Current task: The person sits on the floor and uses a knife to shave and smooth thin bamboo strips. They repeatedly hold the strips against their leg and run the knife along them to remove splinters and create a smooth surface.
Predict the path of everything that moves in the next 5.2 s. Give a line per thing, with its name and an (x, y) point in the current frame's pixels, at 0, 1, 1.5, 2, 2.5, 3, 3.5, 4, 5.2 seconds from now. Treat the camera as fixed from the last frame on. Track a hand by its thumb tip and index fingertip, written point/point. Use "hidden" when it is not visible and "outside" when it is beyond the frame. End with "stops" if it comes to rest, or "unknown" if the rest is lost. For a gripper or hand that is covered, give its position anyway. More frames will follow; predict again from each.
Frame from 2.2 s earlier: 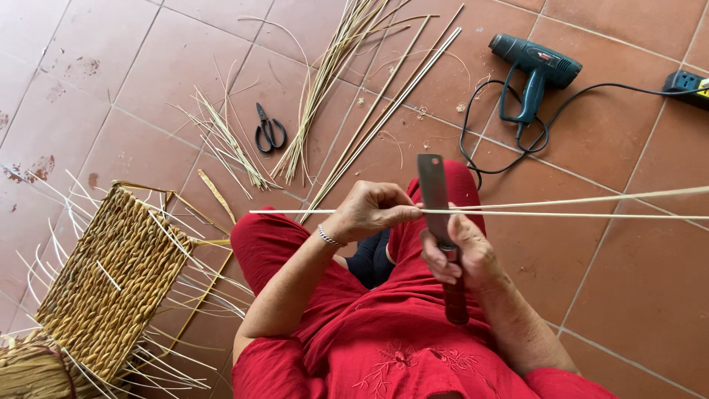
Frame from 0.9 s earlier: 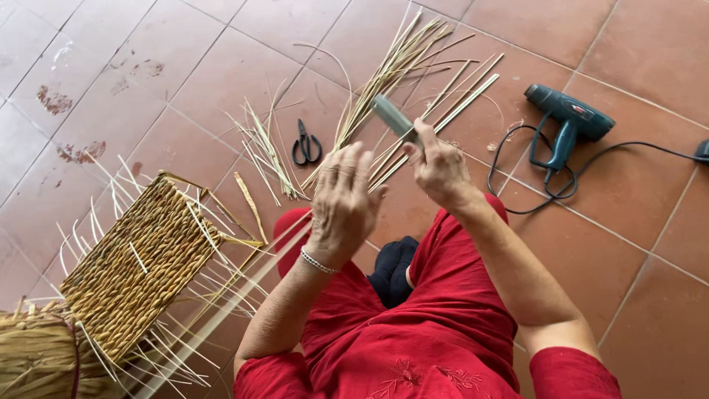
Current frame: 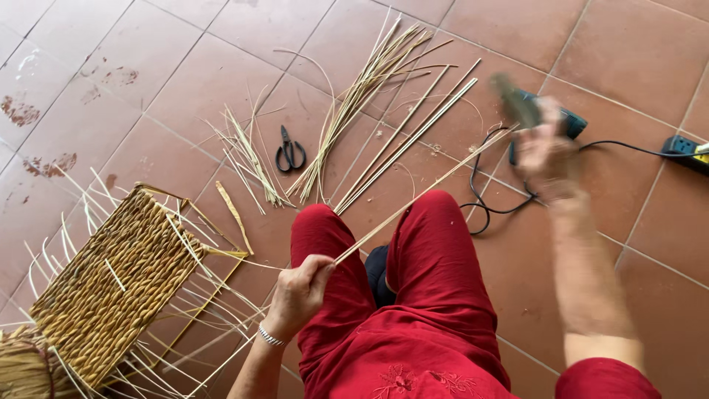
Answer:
wooden-handled knife: (525, 115) (411, 252) (400, 239) (400, 235) (402, 230) (373, 244) (409, 223) (440, 203) (507, 186)
thin bamboo strip: (371, 235) (396, 207) (396, 215) (381, 231) (371, 240) (374, 238) (358, 257) (344, 258) (311, 221)
thin bamboo strip: (366, 241) (374, 270) (370, 265) (373, 264) (373, 265) (369, 267) (373, 267) (372, 269) (366, 274)
left hand: (333, 265)/(332, 261) (360, 233)/(363, 231) (350, 252)/(352, 248) (337, 268)/(342, 263) (338, 271)/(342, 267) (355, 256)/(357, 251) (346, 270)/(349, 268) (325, 270)/(330, 269) (316, 218)/(311, 218)
right hand: (527, 130)/(553, 102) (411, 246)/(397, 215) (401, 237)/(392, 220) (404, 235)/(396, 218) (405, 230)/(400, 215) (382, 246)/(378, 234) (411, 221)/(408, 213) (441, 198)/(441, 189) (513, 164)/(501, 148)

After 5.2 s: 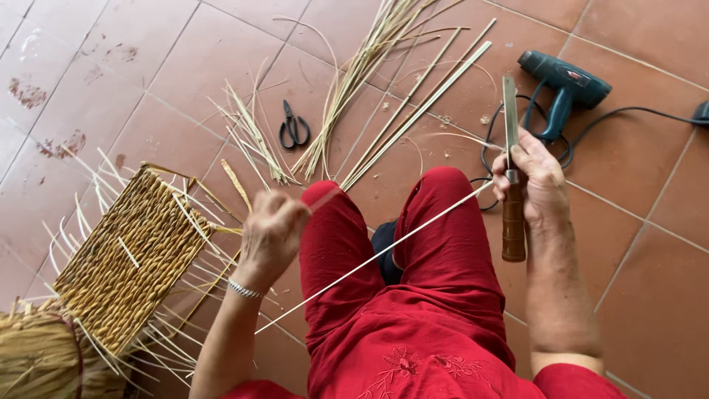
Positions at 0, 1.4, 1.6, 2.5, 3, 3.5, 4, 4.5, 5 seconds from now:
wooden-handled knife: (512, 168) (418, 205) (410, 212) (409, 206) (432, 190) (459, 177) (415, 203) (456, 182) (415, 202)
thin bamboo strip: (305, 213) (438, 163) (444, 140) (451, 148) (442, 166) (428, 181) (405, 195) (388, 205) (344, 232)
left hand: (309, 209)/(304, 210) (349, 212)/(347, 202) (363, 218)/(365, 211) (362, 244)/(363, 239) (338, 259)/(340, 255) (311, 261)/(311, 255) (356, 233)/(359, 226) (316, 259)/(320, 254) (331, 250)/(331, 241)
right hand: (517, 145)/(505, 127) (418, 199)/(404, 180) (407, 209)/(394, 187) (411, 202)/(406, 196) (433, 183)/(431, 180) (458, 169)/(455, 164) (420, 193)/(416, 188) (460, 172)/(458, 168) (422, 191)/(418, 186)

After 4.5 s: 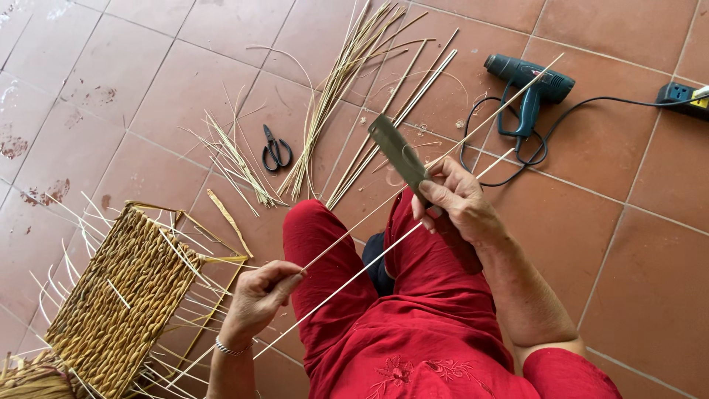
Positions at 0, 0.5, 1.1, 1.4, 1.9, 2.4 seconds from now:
wooden-handled knife: (424, 191) (388, 214) (412, 189) (426, 181) (439, 168) (348, 236)
thin bamboo strip: (363, 219) (322, 251) (298, 274) (291, 278) (300, 197) (364, 184)
thin bamboo strip: (349, 282) (348, 280) (341, 288) (339, 288) (346, 283) (324, 290)
left hand: (299, 280)/(303, 275) (312, 270)/(312, 261) (288, 290)/(287, 286) (282, 294)/(280, 291) (271, 258)/(276, 254) (310, 253)/(314, 250)
right hand: (427, 181)/(425, 177) (393, 203)/(389, 199) (413, 180)/(412, 175) (428, 170)/(428, 167) (436, 155)/(430, 154) (345, 226)/(337, 219)

